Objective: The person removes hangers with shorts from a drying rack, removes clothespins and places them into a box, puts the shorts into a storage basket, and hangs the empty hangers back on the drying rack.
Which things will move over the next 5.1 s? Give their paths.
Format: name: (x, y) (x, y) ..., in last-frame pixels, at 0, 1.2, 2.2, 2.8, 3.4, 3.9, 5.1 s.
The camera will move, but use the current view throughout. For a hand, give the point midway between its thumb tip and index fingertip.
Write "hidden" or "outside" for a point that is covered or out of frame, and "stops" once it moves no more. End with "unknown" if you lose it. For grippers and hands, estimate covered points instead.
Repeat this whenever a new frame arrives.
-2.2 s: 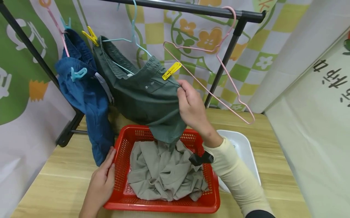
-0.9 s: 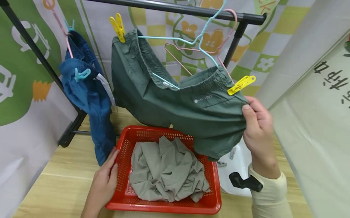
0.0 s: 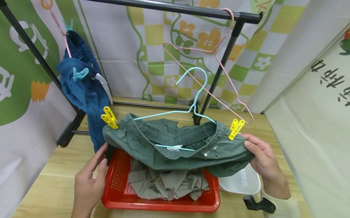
light blue hanger: (183, 124) (175, 149) (176, 149) (177, 151) (177, 151) (177, 151) (180, 148)
yellow clothespin: (236, 129) (217, 144) (218, 148) (219, 150) (233, 141) (234, 150) (217, 146)
yellow clothespin: (109, 117) (117, 157) (120, 153) stops
left hand: (111, 151) (124, 151) (125, 157) stops
right hand: (242, 141) (224, 152) (224, 145) (223, 144) (240, 138) (236, 148) (136, 155)

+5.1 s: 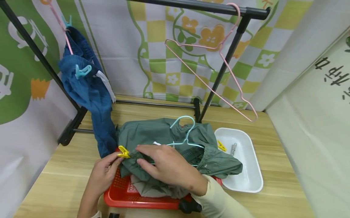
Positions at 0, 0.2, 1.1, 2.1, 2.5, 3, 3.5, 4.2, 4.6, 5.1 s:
yellow clothespin: (124, 153) (124, 152) (123, 153) (123, 144) (152, 156) (227, 139) (235, 148) hidden hidden hidden
right hand: (139, 154) (133, 153) (120, 155) (124, 145) (156, 152) (230, 140) (237, 147) (237, 151) (226, 155) (214, 157)

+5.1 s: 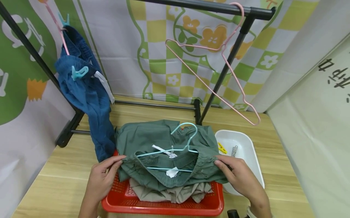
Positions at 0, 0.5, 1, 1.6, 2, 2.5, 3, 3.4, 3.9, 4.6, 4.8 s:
light blue hanger: (181, 156) (182, 157) (189, 156) (195, 154) (189, 155) (185, 157) (182, 156) (177, 155) (156, 151) (139, 146) (134, 145)
left hand: (127, 159) (127, 159) (125, 158) (125, 158) (127, 158) (125, 163) (126, 162) (120, 157) (96, 154) (77, 156) (73, 156)
right hand: (215, 161) (213, 158) (224, 159) (226, 158) (222, 158) (217, 156) (215, 156) (222, 161) (225, 160) (224, 157) (224, 157)

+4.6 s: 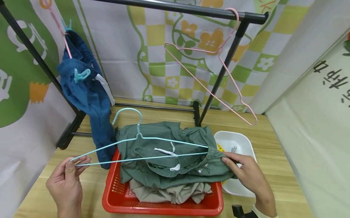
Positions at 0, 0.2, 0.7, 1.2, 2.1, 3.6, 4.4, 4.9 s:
light blue hanger: (139, 147) (134, 146) (152, 146) (166, 146) (200, 99) (191, 66) stops
left hand: (78, 157) (74, 157) (90, 153) (104, 150) (135, 152) (141, 151) (161, 135) (156, 133)
right hand: (223, 157) (222, 157) (226, 150) (223, 155) (260, 129) (242, 95) (222, 128) (209, 136)

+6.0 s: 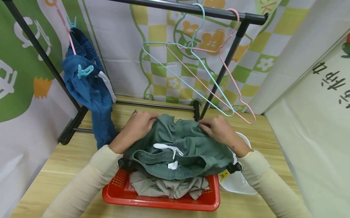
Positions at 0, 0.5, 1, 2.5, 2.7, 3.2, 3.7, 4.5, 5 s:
green shorts: (176, 148) (175, 157) (173, 158) (170, 166) (170, 166) (166, 169) stops
blue clothespin: (85, 71) (85, 71) (85, 71) (85, 71) (85, 71) (85, 71) (85, 71) (85, 71) (97, 68)
blue clothespin: (72, 22) (72, 22) (72, 22) (72, 22) (72, 22) (72, 22) (72, 22) (72, 22) (57, 26)
left hand: (162, 118) (171, 121) (161, 120) (157, 167) (157, 163) (141, 154) (130, 152) (127, 150) (127, 151)
right hand: (200, 124) (186, 119) (186, 123) (192, 167) (191, 163) (168, 133) (118, 109) (91, 90) (103, 84)

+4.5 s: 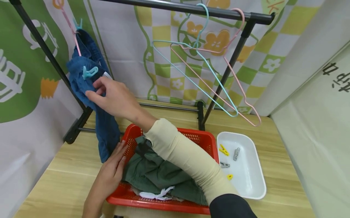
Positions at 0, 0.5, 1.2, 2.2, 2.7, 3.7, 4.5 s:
blue shorts: (91, 90) (95, 87) (104, 76) (141, 82) (154, 107) (172, 137) (169, 146)
pink hanger: (74, 35) (75, 36) (86, 20) (133, 30) (143, 76) (178, 114) (176, 130)
blue clothespin: (90, 72) (102, 69) (116, 56) (180, 61) (191, 91) (221, 125) (217, 138)
blue clothespin: (79, 24) (62, 28) (59, 3) (82, 12) (96, 66) (119, 110) (119, 132)
left hand: (130, 150) (130, 151) (131, 153) (133, 152) (133, 152) (110, 131) (119, 138)
right hand: (95, 91) (106, 85) (124, 74) (182, 76) (195, 103) (224, 134) (222, 148)

